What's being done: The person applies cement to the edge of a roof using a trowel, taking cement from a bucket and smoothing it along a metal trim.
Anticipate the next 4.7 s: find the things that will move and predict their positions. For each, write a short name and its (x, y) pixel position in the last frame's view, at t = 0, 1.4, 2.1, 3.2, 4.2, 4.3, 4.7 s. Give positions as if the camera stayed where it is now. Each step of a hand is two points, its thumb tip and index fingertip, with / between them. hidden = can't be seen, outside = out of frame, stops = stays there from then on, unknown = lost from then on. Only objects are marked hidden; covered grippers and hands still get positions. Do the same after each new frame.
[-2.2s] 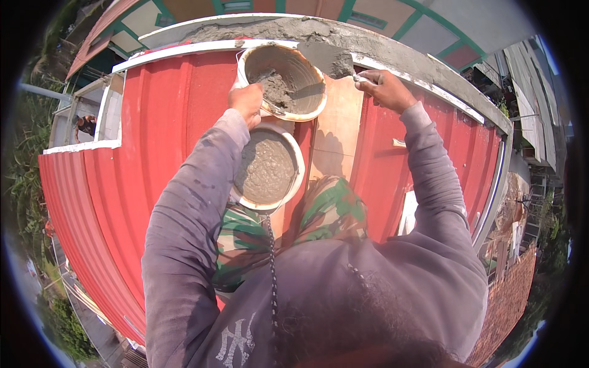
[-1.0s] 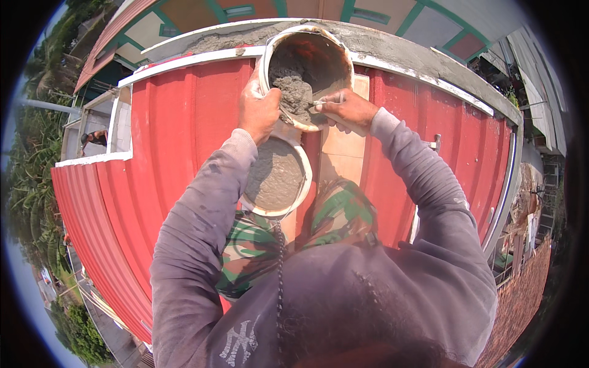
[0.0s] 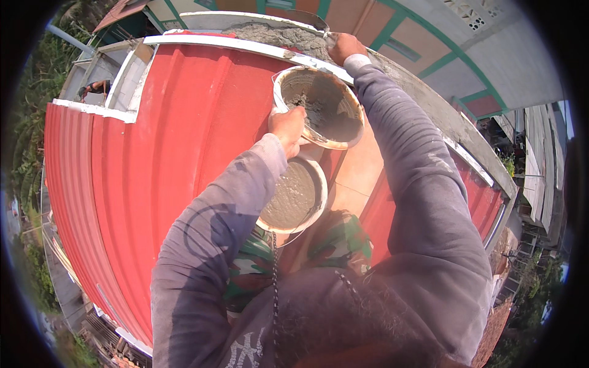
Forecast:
orange cement-stained bucket: (318, 107) (385, 120) (392, 132) (268, 89) (359, 91) (367, 96) (379, 114)
trowel with pale handle: (315, 28) (380, 145) (393, 150) (297, 28) (375, 104) (369, 123) (376, 138)
left hand: (304, 113)/(299, 105) (338, 132)/(344, 87) (351, 144)/(357, 90) (257, 106)/(248, 96) (318, 101)/(319, 75) (326, 104)/(329, 76) (334, 114)/(342, 83)
right hand: (334, 47)/(336, 42) (392, 177)/(394, 152) (415, 165)/(402, 161) (311, 34)/(313, 39) (374, 145)/(377, 122) (370, 161)/(373, 138) (388, 169)/(390, 143)

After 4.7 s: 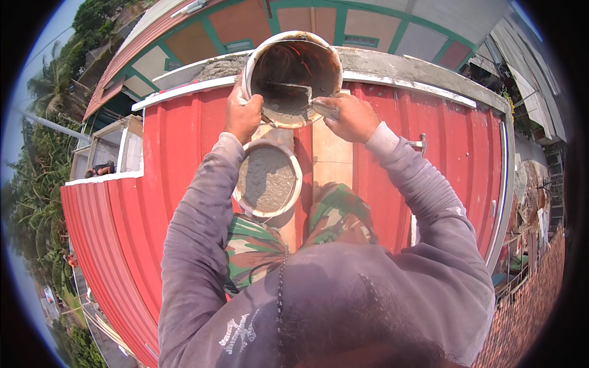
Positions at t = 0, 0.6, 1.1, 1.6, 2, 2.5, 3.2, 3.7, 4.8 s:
orange cement-stained bucket: (294, 79) (292, 76) (291, 76) (294, 76) (293, 75) (294, 69) (232, 90) (205, 105) (261, 76)
trowel with pale handle: (304, 98) (304, 102) (303, 100) (300, 97) (315, 91) (303, 95) (275, 80) (261, 63) (272, 69)
left hand: (259, 94)/(257, 73) (261, 93)/(252, 64) (264, 95)/(253, 64) (268, 97)/(265, 60) (257, 94)/(250, 59) (267, 104)/(270, 62) (221, 106)/(215, 102) (194, 119)/(183, 118) (226, 98)/(225, 80)
right hand: (328, 117)/(317, 96) (325, 123)/(318, 104) (321, 125)/(313, 106) (308, 127)/(306, 107) (330, 91)/(327, 99) (320, 102)/(316, 107) (304, 87)/(295, 93) (272, 71)/(275, 59) (293, 113)/(284, 90)

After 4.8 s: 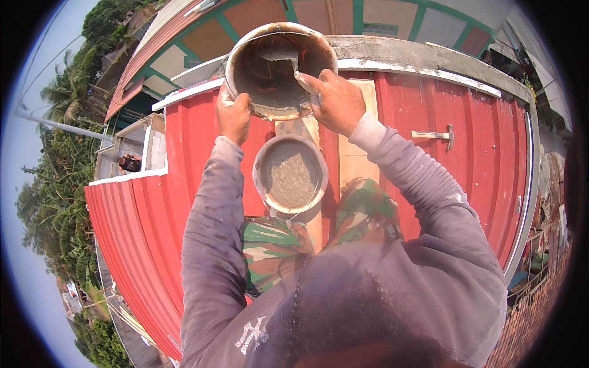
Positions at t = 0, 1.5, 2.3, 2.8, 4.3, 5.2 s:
orange cement-stained bucket: (281, 71) (304, 79) (231, 99) (246, 96) (481, 178) (474, 171)
trowel with pale handle: (291, 63) (313, 99) (277, 53) (290, 46) (486, 222) (480, 216)
left hand: (246, 95)/(244, 77) (269, 99)/(278, 66) (219, 114)/(210, 108) (225, 113)/(219, 107) (285, 125)/(273, 110) (285, 125)/(276, 111)
right hand: (316, 107)/(305, 84) (316, 121)/(317, 118) (289, 80)/(285, 66) (290, 76)/(295, 67) (473, 202)/(471, 207) (472, 198)/(466, 207)

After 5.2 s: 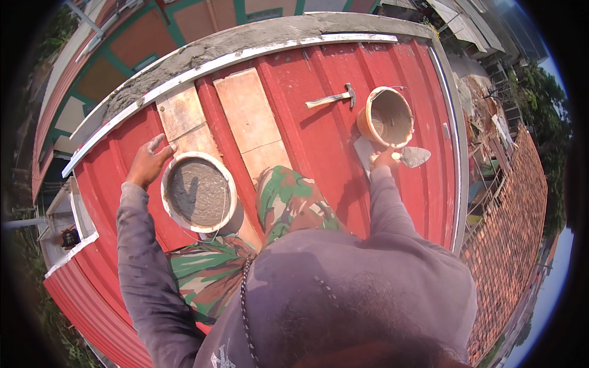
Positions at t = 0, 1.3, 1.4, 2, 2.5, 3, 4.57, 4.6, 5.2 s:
orange cement-stained bucket: (387, 118) (375, 105) stops
trowel with pale handle: (408, 156) (249, 133) (249, 133) (249, 133) (249, 133) (249, 133) (249, 133) (249, 133) (245, 116)
long white metal trim strip: (202, 70) (218, 64) (210, 70) (213, 64) (199, 73) (207, 68) (208, 69) (205, 71) (200, 70)
left hand: (173, 147)/(163, 136) (182, 93)/(152, 95) (188, 89)/(158, 92) (183, 84)/(154, 93) (182, 84)/(156, 87) (172, 92)/(154, 90) (182, 86)/(162, 83) (180, 87)/(161, 84) (176, 89)/(157, 86)
right hand: (393, 143)/(390, 153) (269, 60)/(282, 61) (272, 57)/(286, 59) (265, 53)/(268, 56) (271, 51)/(289, 55) (266, 49)/(274, 54) (276, 49)/(291, 53) (273, 51)/(290, 53) (248, 131)/(256, 127)

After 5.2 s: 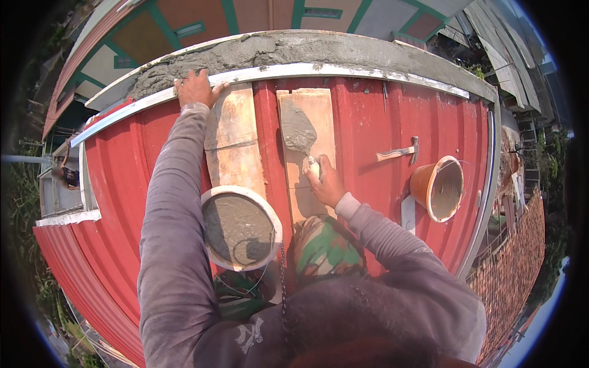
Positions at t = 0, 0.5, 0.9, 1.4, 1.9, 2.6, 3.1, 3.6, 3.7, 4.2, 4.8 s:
trowel with pale handle: (305, 145) (258, 49) (329, 65) (307, 68) (302, 141) (256, 224) (264, 201) (316, 51) (325, 48) (326, 66) (283, 64)
left hand: (228, 85)/(204, 74) (227, 86)/(203, 74) (226, 85)/(204, 74) (226, 85)/(204, 74) (205, 93)/(182, 76) (210, 259)/(212, 242) (177, 271)/(174, 257) (190, 307)/(173, 285) (187, 308)/(173, 287) (188, 300)/(175, 280) (188, 298)/(177, 277)
right hand: (306, 167)/(314, 162) (248, 65)/(259, 71) (329, 69)/(329, 77) (311, 69)/(309, 78) (316, 165)/(309, 159) (265, 228)/(274, 224) (296, 190)/(298, 199) (333, 67)/(339, 61) (329, 68)/(335, 65) (327, 75)/(334, 79) (290, 67)/(288, 77)

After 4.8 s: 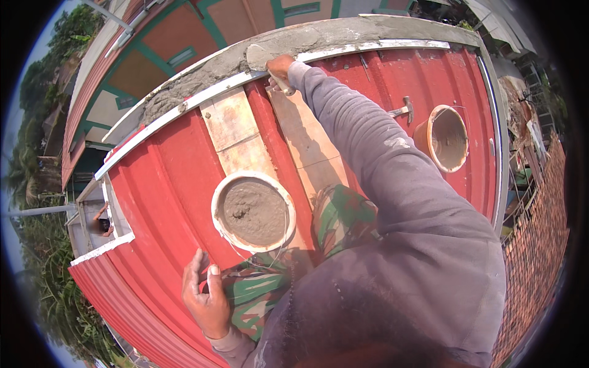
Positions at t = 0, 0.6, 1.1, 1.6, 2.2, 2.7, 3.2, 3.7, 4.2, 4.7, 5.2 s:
trowel with pale handle: (264, 64) (352, 45) (377, 46) (397, 49) (295, 162) (259, 194) (267, 203) (333, 64) (371, 36) (393, 40) (343, 42)
left hand: (211, 268)/(201, 252) (212, 269)/(201, 253) (211, 269)/(200, 254) (208, 269)/(198, 254) (226, 264)/(211, 247) (332, 259)/(331, 251) (332, 265)/(331, 254) (319, 275)/(317, 250) (316, 274)/(316, 246) (318, 273)/(315, 247) (321, 270)/(318, 245)
right hand: (270, 65)/(272, 74) (359, 50)/(361, 51) (384, 49)/(386, 59) (398, 52)/(399, 62) (321, 163)/(319, 156) (283, 191)/(284, 185) (285, 192)/(292, 194) (356, 66)/(356, 69) (375, 43)/(378, 47) (393, 49)/(397, 51) (350, 43)/(354, 53)

